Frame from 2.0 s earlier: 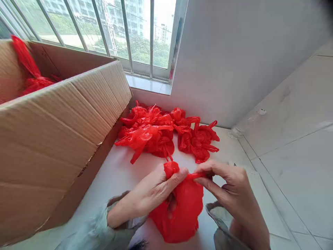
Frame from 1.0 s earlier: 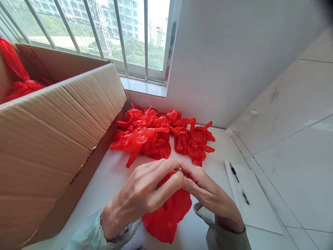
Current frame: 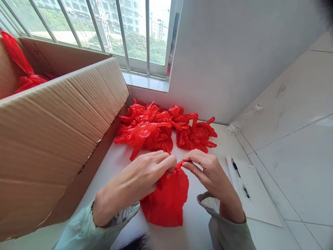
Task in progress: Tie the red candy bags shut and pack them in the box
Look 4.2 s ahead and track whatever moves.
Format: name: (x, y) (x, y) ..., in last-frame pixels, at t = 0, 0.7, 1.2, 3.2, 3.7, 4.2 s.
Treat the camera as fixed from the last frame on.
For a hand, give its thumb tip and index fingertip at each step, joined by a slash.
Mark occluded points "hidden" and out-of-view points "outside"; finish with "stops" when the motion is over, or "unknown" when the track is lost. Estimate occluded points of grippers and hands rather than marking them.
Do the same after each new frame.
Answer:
red plastic candy bag: (165, 197) (166, 196) (183, 172) (192, 194) (188, 197) (204, 190)
left hand: (157, 167)/(167, 177) (152, 170)/(167, 175) (148, 165)/(145, 162) (156, 237)/(163, 227) unknown
right hand: (182, 163)/(181, 169) (178, 169)/(180, 152) (216, 162)/(210, 157) unknown

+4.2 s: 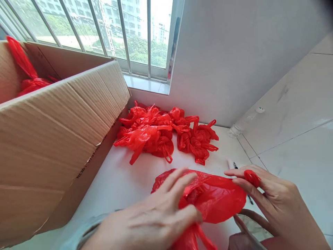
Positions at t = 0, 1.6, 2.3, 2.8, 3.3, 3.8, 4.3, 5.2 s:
red plastic candy bag: (206, 198) (172, 220) (180, 208) (178, 199) (181, 186) (178, 178) (175, 187) (148, 181)
left hand: (177, 247)/(198, 219) (195, 182)/(188, 212) (183, 187)/(180, 197) (172, 171)/(167, 188) (145, 186)/(136, 208) (151, 188)/(140, 201) (142, 197)/(132, 211) (175, 176)/(172, 177)
right hand: (236, 181)/(229, 177) (201, 192)/(204, 200) (175, 211)/(172, 164) (189, 175)/(178, 173) (212, 161)/(208, 160) (200, 157)/(198, 162) (198, 163)/(197, 168) unknown

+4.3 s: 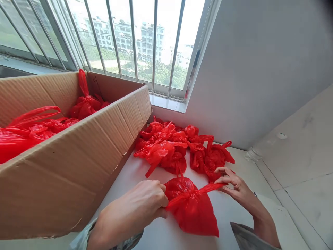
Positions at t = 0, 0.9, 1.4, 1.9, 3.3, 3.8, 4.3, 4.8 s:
red plastic candy bag: (191, 207) (163, 195) hidden hidden (162, 128) stops
red plastic candy bag: (162, 154) (162, 154) (162, 154) (180, 165) (194, 188) (197, 202) (190, 214) (168, 216)
pile of red plastic candy bags: (187, 146) (187, 146) (185, 148) (209, 159) stops
left hand: (161, 210)/(153, 222) (190, 194)/(188, 195) unknown

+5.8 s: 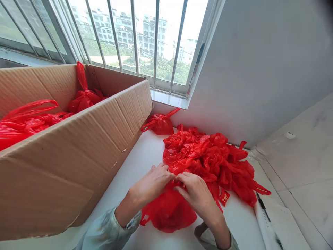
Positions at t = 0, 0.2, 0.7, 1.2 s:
red plastic candy bag: (169, 208) (169, 208) (180, 189) (180, 191)
left hand: (164, 185)/(171, 185) (160, 189)/(164, 193) (167, 197)/(172, 194) (171, 184)/(160, 190)
right hand: (179, 185)/(175, 184) (192, 188)/(192, 194) (194, 196)/(190, 176) (208, 179)/(208, 185)

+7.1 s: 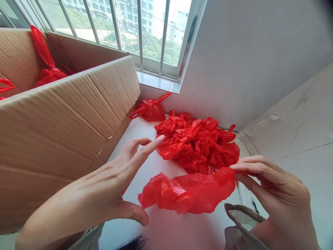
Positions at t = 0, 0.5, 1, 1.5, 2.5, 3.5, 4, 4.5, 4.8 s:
red plastic candy bag: (190, 192) (192, 195) (184, 205) (188, 189) (182, 172) (146, 177) (139, 121) (142, 120) (142, 120)
left hand: (147, 211)/(153, 144) (199, 170)/(188, 182) unknown
right hand: (240, 175)/(236, 176) (239, 195)/(236, 201) (201, 186)/(198, 171) (220, 229)/(199, 181) (213, 160)/(206, 161) (149, 164)/(140, 169) (141, 115)/(133, 107) (184, 155)/(186, 138) (188, 155)/(186, 142)

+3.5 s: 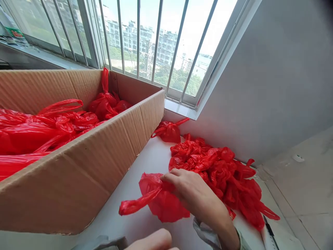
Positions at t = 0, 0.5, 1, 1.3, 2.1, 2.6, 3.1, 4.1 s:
red plastic candy bag: (164, 199) (161, 139) (164, 138) stops
red plastic candy bag: hidden hidden (203, 188) (205, 189) (192, 230) (187, 218) (194, 213) (199, 209)
right hand: (173, 186)/(164, 189) (166, 135)/(160, 127) (202, 182)/(205, 164) (207, 183)/(205, 168) (207, 234)/(206, 224) (217, 214)/(215, 220) (203, 222)/(199, 198) (218, 219)/(217, 203)

